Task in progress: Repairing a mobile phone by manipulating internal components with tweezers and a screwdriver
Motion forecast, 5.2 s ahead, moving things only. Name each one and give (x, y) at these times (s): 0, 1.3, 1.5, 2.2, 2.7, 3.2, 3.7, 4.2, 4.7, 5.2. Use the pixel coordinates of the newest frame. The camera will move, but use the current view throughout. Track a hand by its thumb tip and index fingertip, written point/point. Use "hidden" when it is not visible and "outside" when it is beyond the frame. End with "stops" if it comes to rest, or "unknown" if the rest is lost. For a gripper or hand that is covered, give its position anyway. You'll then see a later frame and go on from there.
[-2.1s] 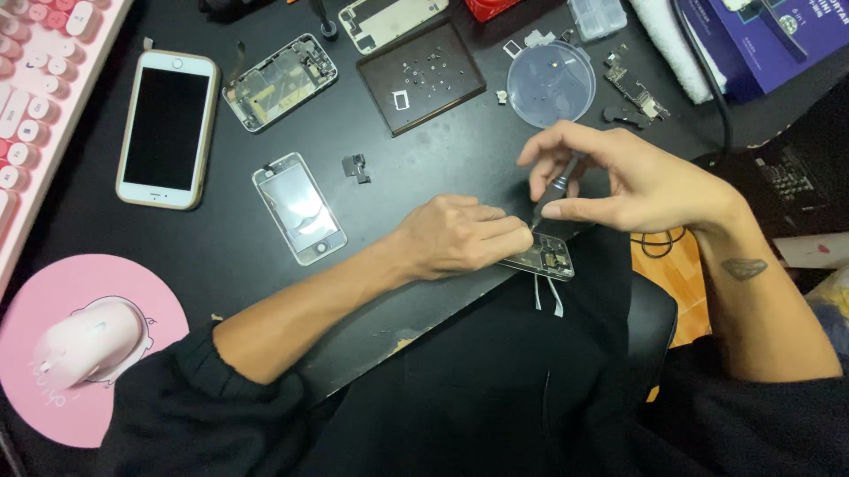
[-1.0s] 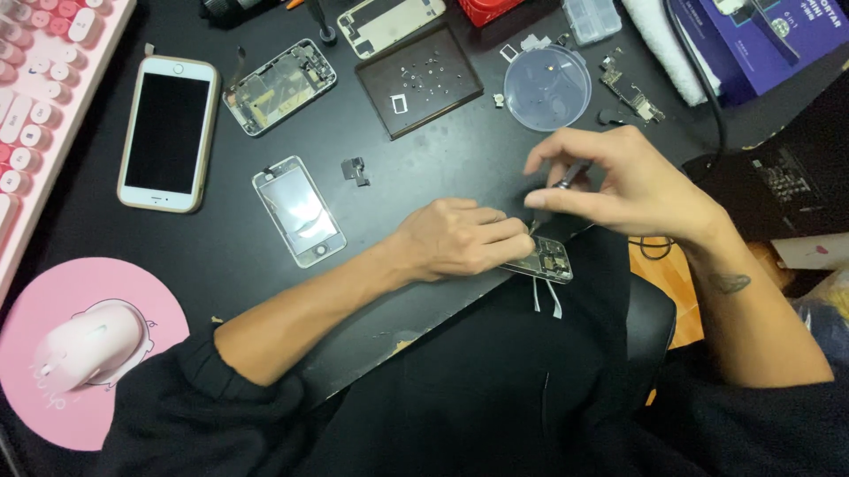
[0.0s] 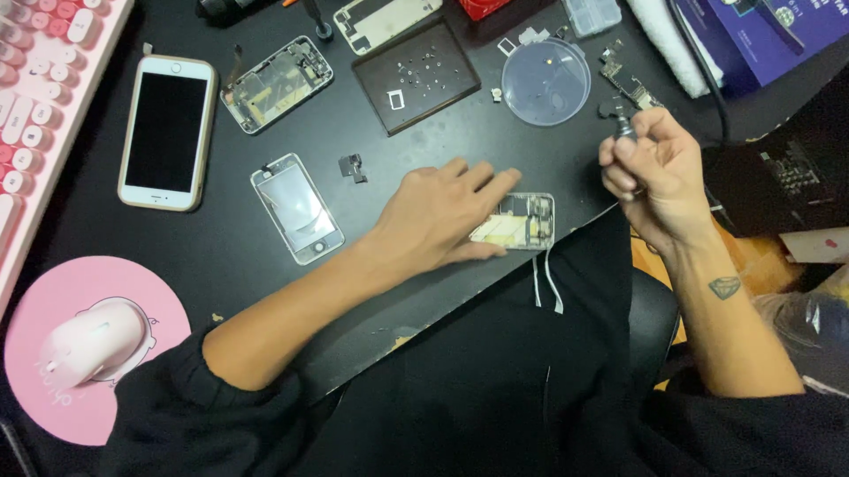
dark gray precision screwdriver: (625, 131) (633, 180) (618, 118) outside (591, 73) (597, 167) (591, 165) (593, 178) (593, 162) (592, 162)
small black phone component: (562, 32) (562, 32) (562, 32) (558, 32) (570, 5) (538, 188) stops
left hand: (501, 257)/(509, 177) (578, 338)/(598, 279) (553, 267)/(529, 261) (529, 257)/(495, 200) (530, 245)/(495, 188) (527, 248)/(510, 194) (523, 246)/(516, 186) (521, 242)/(514, 207) (525, 238)/(514, 214) (524, 239)/(518, 214)
right hand: (616, 147)/(636, 137) (662, 165)/(621, 141) (624, 47)/(609, 51) (575, 40)/(560, 21) (570, 10)/outside (546, 192)/(543, 179) (545, 208)/(542, 178) (548, 202)/(543, 188) (549, 185)/(544, 182) (546, 185)/(540, 180)

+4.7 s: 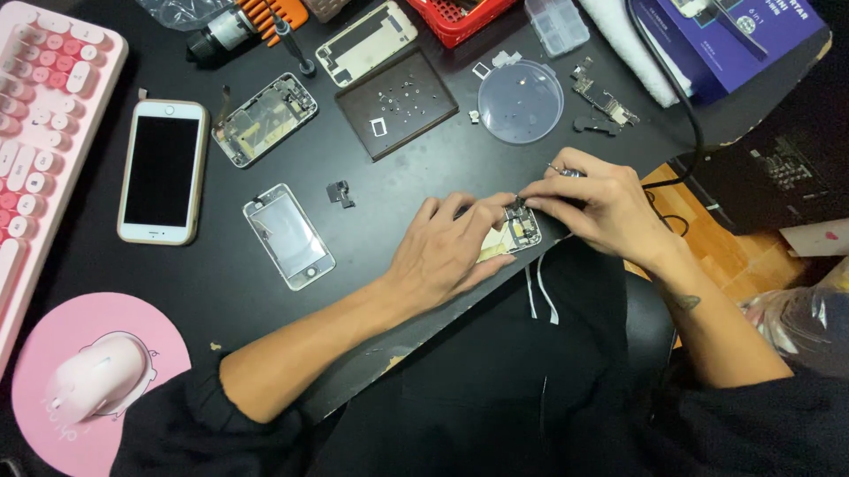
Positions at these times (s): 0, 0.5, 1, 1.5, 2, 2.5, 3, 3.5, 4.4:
dark gray precision screwdriver: (572, 174) (571, 174) (575, 197) (568, 205) (576, 204) (576, 201) (577, 207) (575, 212) (562, 217)
left hand: (510, 252)/(497, 229) (510, 252)/(501, 228) (509, 251)/(502, 229) (512, 250)/(499, 230) (508, 251)/(520, 234) (504, 252)/(524, 237) (512, 250)/(518, 230) (514, 250)/(519, 226) (514, 254)/(527, 201)
right hand: (532, 198)/(526, 195) (529, 198)/(522, 194) (540, 208)/(526, 203) (537, 215)/(528, 210) (541, 216)/(531, 211) (538, 218)/(529, 210) (531, 229)/(528, 213) (528, 237)/(528, 218) (519, 244)/(523, 216)

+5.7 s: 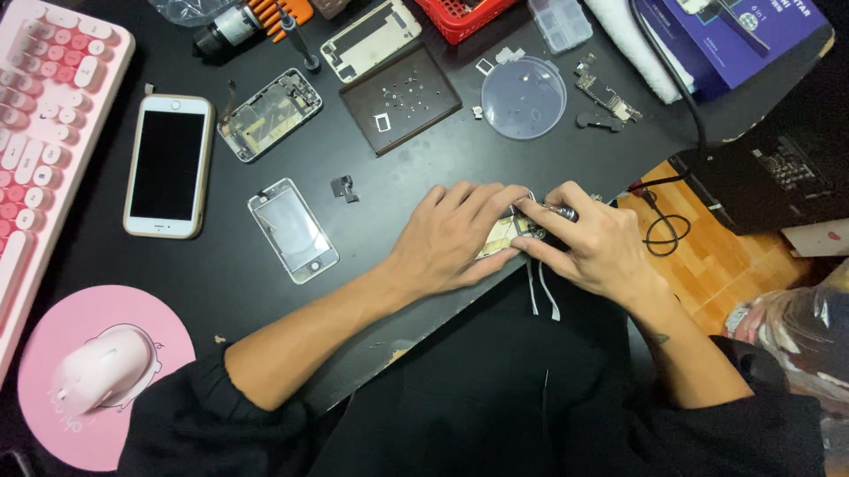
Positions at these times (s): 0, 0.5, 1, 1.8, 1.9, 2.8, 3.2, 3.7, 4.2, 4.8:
dark gray precision screwdriver: (565, 212) (567, 211) (570, 211) (594, 213) (590, 216) (578, 212) stops
left hand: (515, 248)/(524, 188) (515, 249)/(508, 203) (513, 248)/(504, 208) (456, 278)/(458, 199) (446, 280)/(455, 201) (454, 283)/(462, 186) (466, 285)/(475, 178) (464, 250)/(476, 195) (464, 250)/(481, 188) (465, 251)/(482, 186)
right hand: (521, 240)/(519, 207) (519, 240)/(519, 201) (522, 240)/(521, 202) (562, 208)/(573, 205) (553, 214)/(552, 194) (530, 246)/(524, 205) (535, 238)/(525, 200) (542, 220)/(527, 199) stops

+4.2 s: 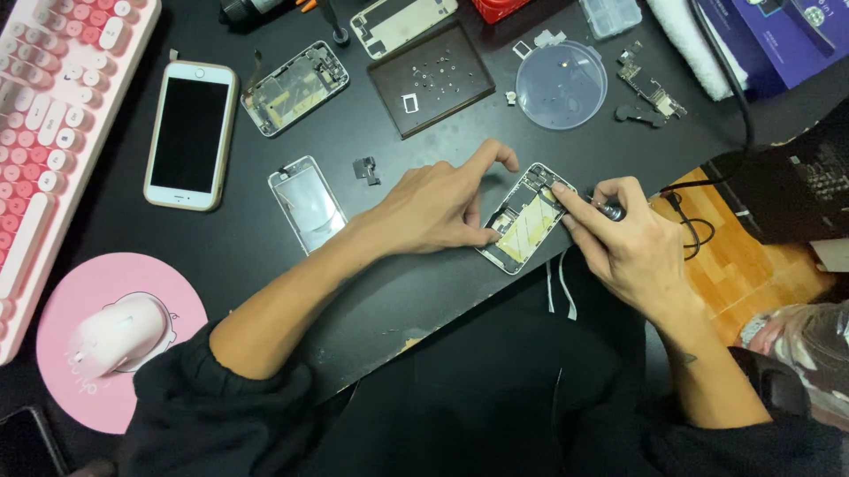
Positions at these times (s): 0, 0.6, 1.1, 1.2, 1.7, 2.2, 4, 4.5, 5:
dark gray precision screwdriver: (610, 209) (610, 209) (609, 210) (609, 210) (609, 211) (609, 210) hidden outside outside
left hand: (487, 242)/(510, 178) (488, 243)/(511, 176) (487, 242)/(508, 180) (487, 240)/(509, 181) (487, 245)/(507, 184) (487, 245)/(508, 186) (486, 244)/(501, 189) (487, 248)/(490, 200) (488, 246)/(489, 202)

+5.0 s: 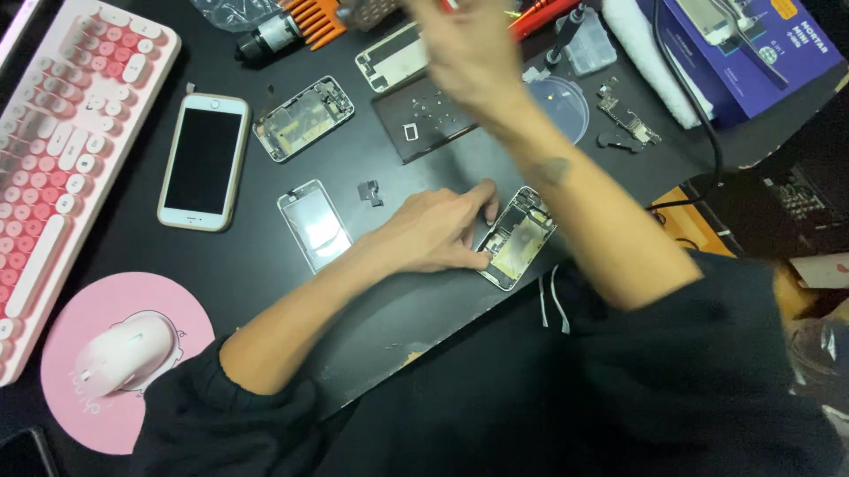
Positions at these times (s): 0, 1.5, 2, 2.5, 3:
dark gray precision screwdriver: hidden (603, 136) (603, 143) (603, 144) (619, 118)
left hand: (484, 262)/(484, 220) (495, 255)/(489, 222) (530, 136)/(535, 110) (551, 128)/(545, 120) (551, 132)/(533, 123)
right hand: outside/(442, 19) (582, 138)/(587, 134) (580, 143)/(584, 131) (579, 141)/(587, 134) (588, 121)/(586, 104)

